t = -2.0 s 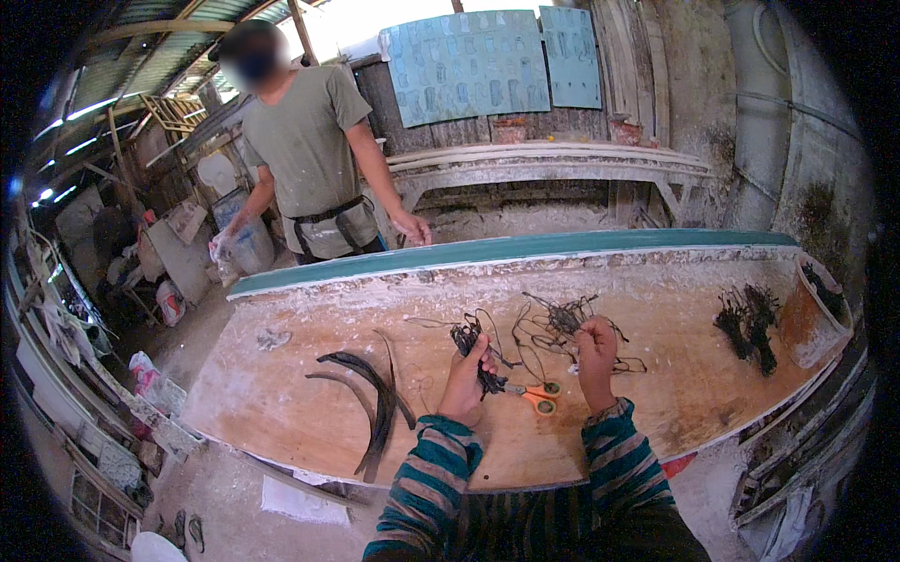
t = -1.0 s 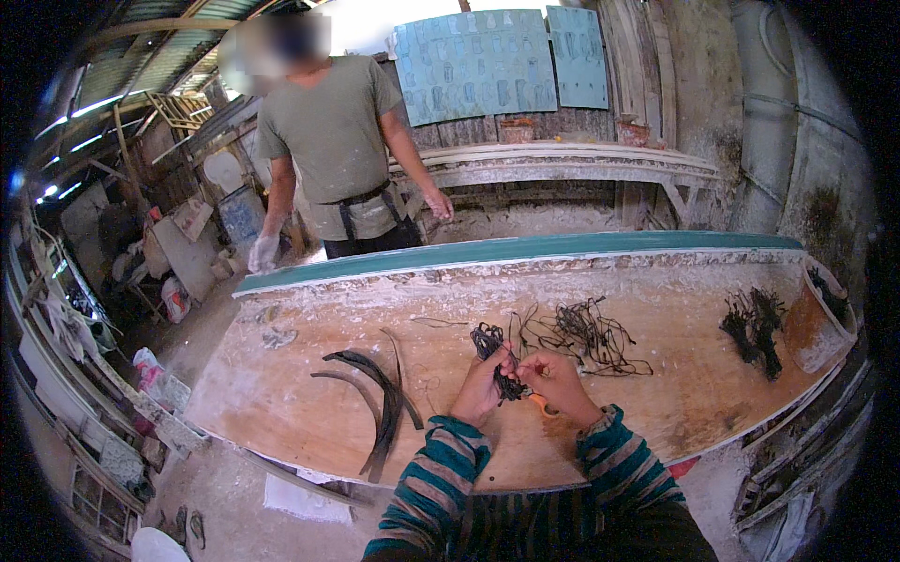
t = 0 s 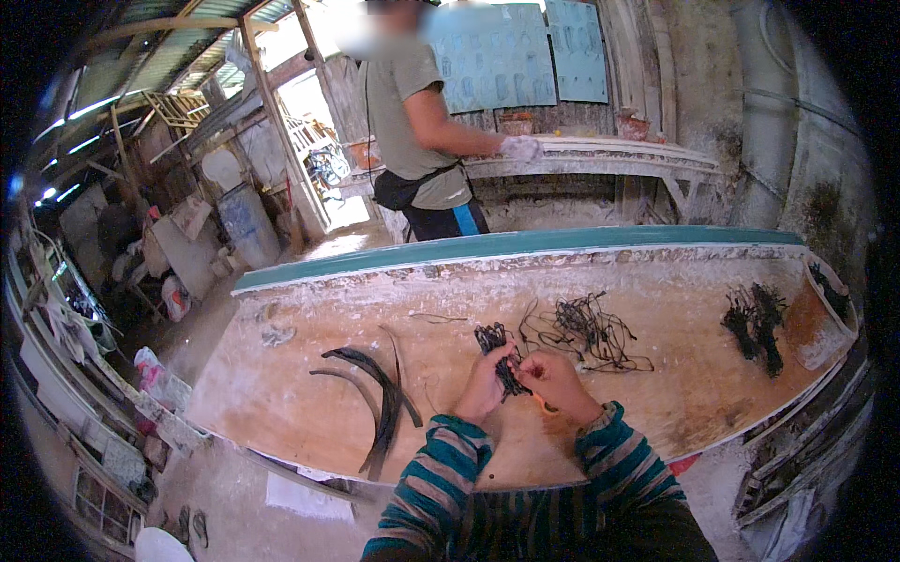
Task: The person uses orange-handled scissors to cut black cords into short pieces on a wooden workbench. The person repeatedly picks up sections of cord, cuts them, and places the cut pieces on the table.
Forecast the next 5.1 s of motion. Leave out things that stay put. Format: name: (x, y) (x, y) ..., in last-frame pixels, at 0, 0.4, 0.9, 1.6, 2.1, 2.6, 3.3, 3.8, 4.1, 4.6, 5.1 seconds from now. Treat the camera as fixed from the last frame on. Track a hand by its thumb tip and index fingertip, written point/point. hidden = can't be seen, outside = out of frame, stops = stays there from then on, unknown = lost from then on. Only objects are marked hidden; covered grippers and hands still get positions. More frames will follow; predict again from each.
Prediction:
bundle of black cords: (502, 360) (492, 360) (492, 357) (493, 358) (479, 355) (483, 355) (493, 358) (498, 358) (492, 359) (484, 356) (485, 357)
left hand: (506, 346)/(509, 343) (497, 347)/(501, 344) (497, 337)/(502, 330) (499, 341)/(503, 342) (473, 332)/(481, 337) (480, 331)/(488, 336) (493, 333)/(505, 335) (492, 333)/(503, 340) (487, 335)/(498, 339) stops
right hand: (520, 375)/(525, 374) (523, 371)/(526, 360) (534, 355)/(537, 349) (517, 377)/(511, 364) (559, 353)/(557, 340) (603, 362)/(609, 354) (558, 348)/(559, 343) (528, 373)/(529, 368) (524, 377)/(526, 371) (576, 346)/(573, 328) (574, 356)/(570, 331)

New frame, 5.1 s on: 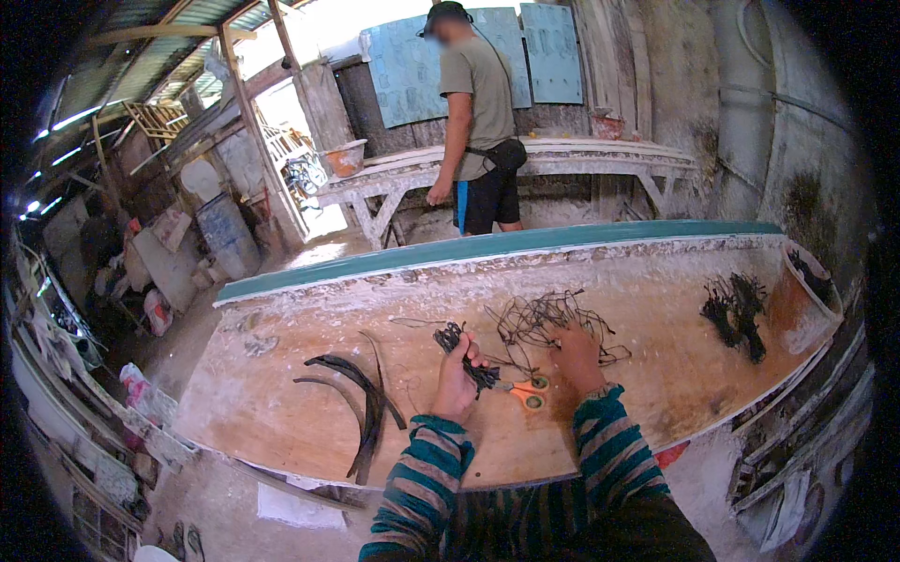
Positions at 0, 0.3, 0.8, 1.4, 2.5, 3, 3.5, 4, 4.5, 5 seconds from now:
bundle of black cords: (465, 358) (467, 358) (467, 358) (481, 360) (448, 354) (469, 360) (502, 374) (461, 355) (448, 353) (473, 358)
left hand: (461, 334)/(473, 337) (463, 332)/(474, 337) (462, 333)/(473, 336) (486, 341)/(492, 340) (440, 328)/(450, 333) (478, 339)/(482, 342) (521, 365)/(522, 363) (461, 332)/(471, 342) (443, 330)/(451, 336) (478, 337)/(482, 339)
right hand: (554, 354)/(550, 329) (557, 349)/(557, 344) (547, 329)/(548, 327) (503, 366)/(504, 362) (526, 362)/(530, 353) (534, 340)/(537, 336) (524, 352)/(523, 349) (539, 343)/(532, 329) (539, 349)/(537, 345) (515, 353)/(513, 346)

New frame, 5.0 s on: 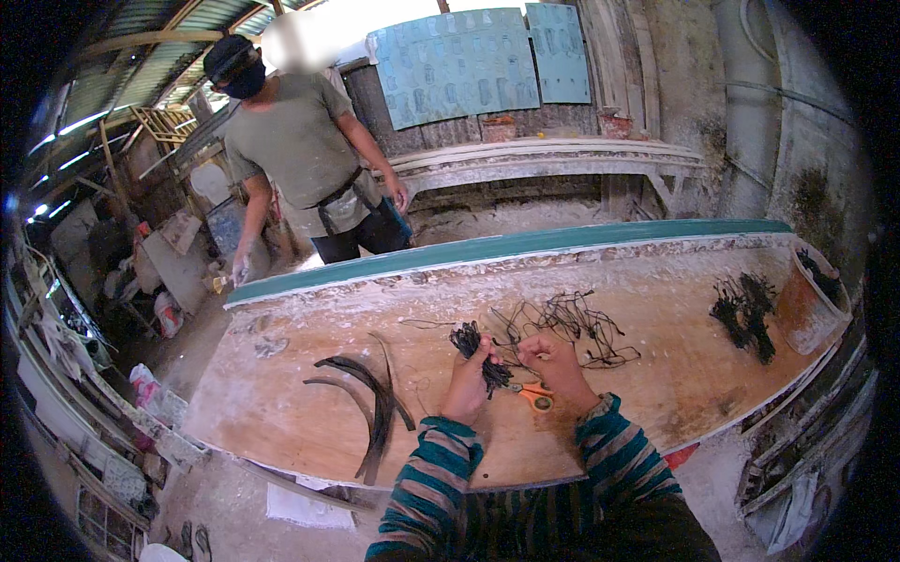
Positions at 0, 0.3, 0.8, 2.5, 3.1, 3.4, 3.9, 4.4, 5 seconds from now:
bundle of black cords: (481, 360) (487, 359) (471, 357) (516, 367) (494, 364) (459, 360) (465, 359) (489, 364) (484, 361)
left hand: (486, 339)/(489, 341) (494, 341)/(496, 343) (473, 336)/(477, 338) (525, 380)/(521, 357) (503, 353)/(503, 345) (451, 332)/(464, 340) (453, 332)/(469, 339) (487, 341)/(499, 350) (484, 340)/(498, 348)
right hand: (523, 355)/(521, 348) (506, 371)/(504, 367) (538, 354)/(536, 338) (525, 361)/(519, 347) (528, 352)/(527, 328) (591, 342)/(596, 339) (593, 344)/(597, 340) (537, 342)/(537, 341) (510, 373)/(506, 364)

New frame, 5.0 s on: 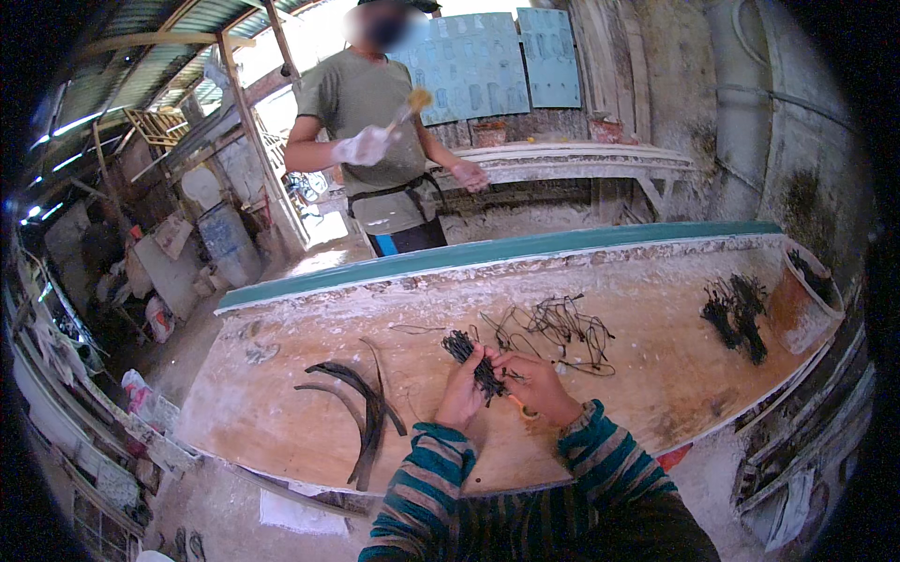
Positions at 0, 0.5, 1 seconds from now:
bundle of black cords: (475, 365) (459, 361) (454, 361)
left hand: (475, 345)/(489, 352) (456, 339)/(463, 334) (452, 338)/(457, 334)
right hand: (501, 377)/(497, 368) (528, 351)/(528, 347) (574, 358)/(576, 358)

